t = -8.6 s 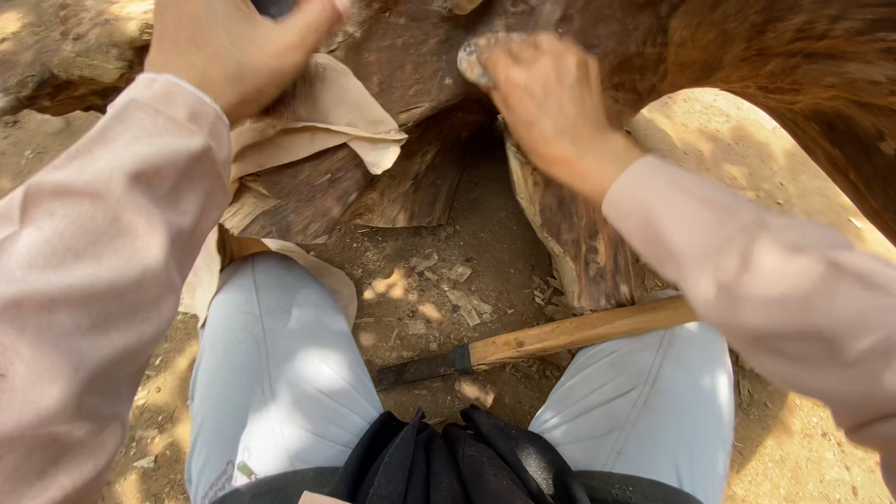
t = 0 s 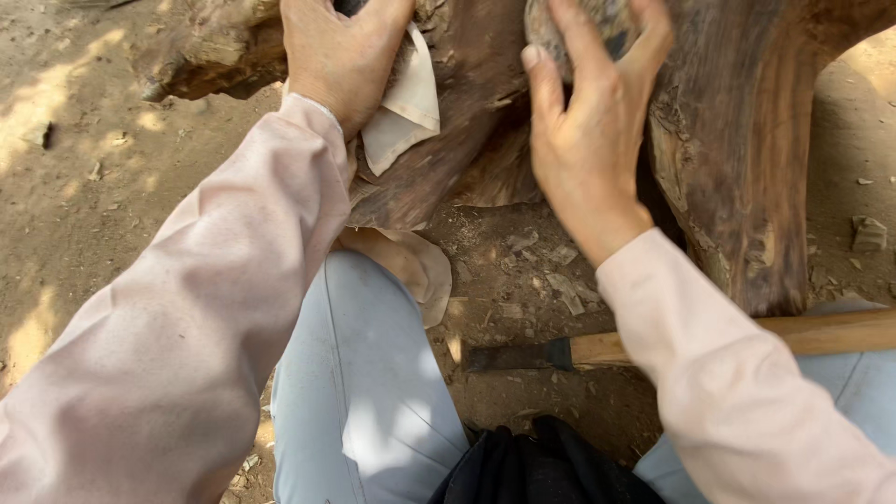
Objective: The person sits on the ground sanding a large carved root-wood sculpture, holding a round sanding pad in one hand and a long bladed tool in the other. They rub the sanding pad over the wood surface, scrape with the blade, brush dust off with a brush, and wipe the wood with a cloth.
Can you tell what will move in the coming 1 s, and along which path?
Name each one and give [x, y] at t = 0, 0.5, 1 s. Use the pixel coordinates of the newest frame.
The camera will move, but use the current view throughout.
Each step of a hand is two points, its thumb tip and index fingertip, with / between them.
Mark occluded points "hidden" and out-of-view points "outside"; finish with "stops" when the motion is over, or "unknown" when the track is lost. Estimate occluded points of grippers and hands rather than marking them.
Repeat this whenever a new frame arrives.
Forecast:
oval hand brush: [577, 31] [521, 96] [560, 48]
right hand: [512, 74]/[527, 14] [490, 123]/[504, 60] [524, 91]/[546, 32]

